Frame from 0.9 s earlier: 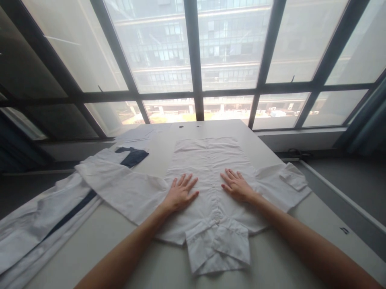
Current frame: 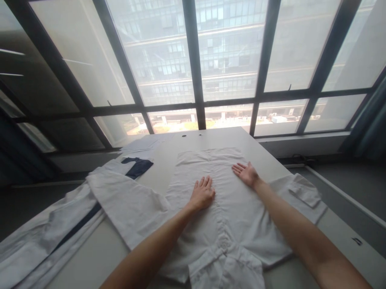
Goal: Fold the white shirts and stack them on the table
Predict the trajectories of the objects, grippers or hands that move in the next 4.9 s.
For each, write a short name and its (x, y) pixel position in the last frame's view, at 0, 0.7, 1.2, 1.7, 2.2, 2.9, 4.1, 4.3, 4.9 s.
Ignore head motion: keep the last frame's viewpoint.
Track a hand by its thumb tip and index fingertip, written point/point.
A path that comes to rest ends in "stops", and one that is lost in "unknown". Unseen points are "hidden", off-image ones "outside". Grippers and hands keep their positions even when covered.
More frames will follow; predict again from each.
left hand: (212, 190)/(211, 179) (202, 171)/(207, 168) (179, 164)/(182, 159) (214, 176)/(213, 168) stops
right hand: (248, 163)/(239, 162) (235, 164)/(226, 163) (234, 164)/(225, 163) (222, 159)/(214, 159) (241, 142)/(234, 143) (233, 141)/(228, 142) (222, 145)/(218, 145) (224, 141)/(221, 140) (231, 151)/(228, 149)

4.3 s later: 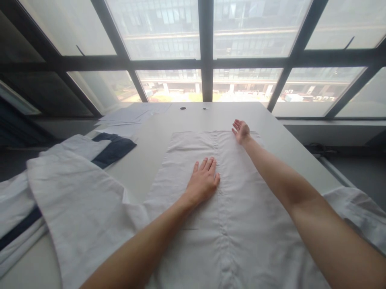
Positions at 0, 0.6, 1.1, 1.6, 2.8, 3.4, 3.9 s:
left hand: (217, 174)/(216, 161) (218, 174)/(216, 160) (218, 173)/(216, 160) (213, 161)/(221, 157) (203, 125)/(205, 124) (204, 122)/(208, 121) (167, 128)/(170, 123)
right hand: (238, 121)/(234, 119) (248, 138)/(243, 134) (236, 136)/(225, 137) (233, 142)/(220, 145) (233, 142)/(222, 142) (236, 141)/(228, 140) (235, 141)/(228, 140)

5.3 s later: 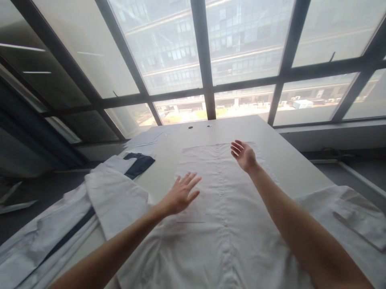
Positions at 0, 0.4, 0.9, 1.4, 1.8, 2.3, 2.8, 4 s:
white collared button-up shirt: (223, 210) (223, 210) (227, 213) (220, 193) (219, 200) (219, 200) (221, 191) (217, 199)
left hand: (198, 191)/(201, 178) (188, 230)/(192, 210) (189, 236)/(194, 213) (193, 206)/(196, 190) (206, 227)/(213, 209) (213, 241)/(220, 219) (213, 240)/(221, 219) (207, 226)/(212, 203)
right hand: (240, 144)/(236, 142) (260, 201)/(250, 190) (262, 226)/(257, 206) (251, 195)/(249, 183) (250, 212)/(241, 200) (259, 209)/(251, 198) (322, 197)/(328, 193) (215, 215)/(215, 220)

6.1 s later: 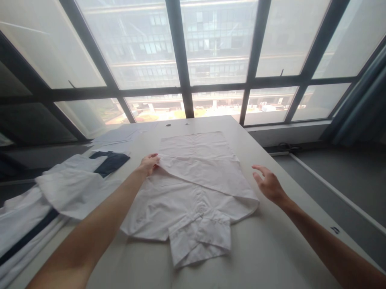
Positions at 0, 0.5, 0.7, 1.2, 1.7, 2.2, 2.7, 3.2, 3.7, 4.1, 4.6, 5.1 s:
left hand: (162, 156)/(157, 154) (164, 147)/(160, 140) (165, 152)/(163, 147) (184, 164)/(182, 158) (185, 163)/(182, 157) (184, 164)/(181, 157) (181, 163)/(177, 156) (182, 163)/(177, 157) (184, 164)/(181, 157) (181, 162)/(176, 156) (186, 166)/(182, 159) (195, 172)/(195, 162)
right hand: (252, 174)/(249, 167) (236, 161)/(234, 159) (237, 161)/(236, 160) (237, 161)/(233, 158) (239, 176)/(235, 167) (239, 160)/(237, 159) (232, 182)/(229, 172) (234, 181)/(232, 170) (236, 179)/(235, 169) stops

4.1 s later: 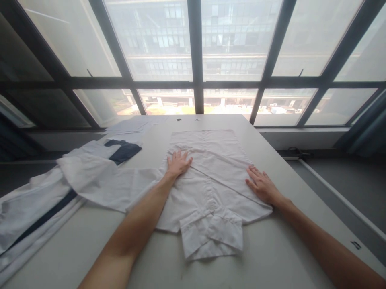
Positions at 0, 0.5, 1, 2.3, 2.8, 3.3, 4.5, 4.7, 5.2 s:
left hand: (191, 157)/(187, 150) (196, 161)/(192, 154) (205, 168)/(205, 158) (204, 167)/(204, 158) (204, 167)/(205, 158) (227, 158)/(235, 158) (229, 175)/(230, 166) (228, 174)/(227, 163) (229, 174)/(228, 164)
right hand: (247, 180)/(246, 169) (247, 180)/(246, 169) (247, 178)/(246, 168) (262, 158)/(247, 153) (263, 165)/(249, 162) (267, 172)/(249, 169) (265, 174)/(253, 170) (264, 172)/(252, 169) (266, 159)/(253, 155)

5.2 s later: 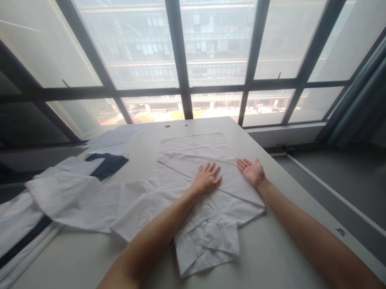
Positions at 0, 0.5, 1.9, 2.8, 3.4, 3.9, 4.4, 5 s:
white collared button-up shirt: (201, 184) (201, 184) (201, 184) (201, 184) (201, 184) (202, 183) (204, 199) (206, 199)
left hand: (221, 178)/(220, 167) (221, 177)/(220, 167) (191, 161)/(186, 154) (194, 162)/(191, 155) (184, 203)/(187, 189) unknown
right hand: (255, 158)/(243, 156) (230, 173)/(230, 164) (230, 176)/(234, 166) (231, 176)/(234, 166) (237, 172)/(234, 164) (226, 187)/(224, 176) (233, 199)/(231, 186) (236, 197)/(232, 185)

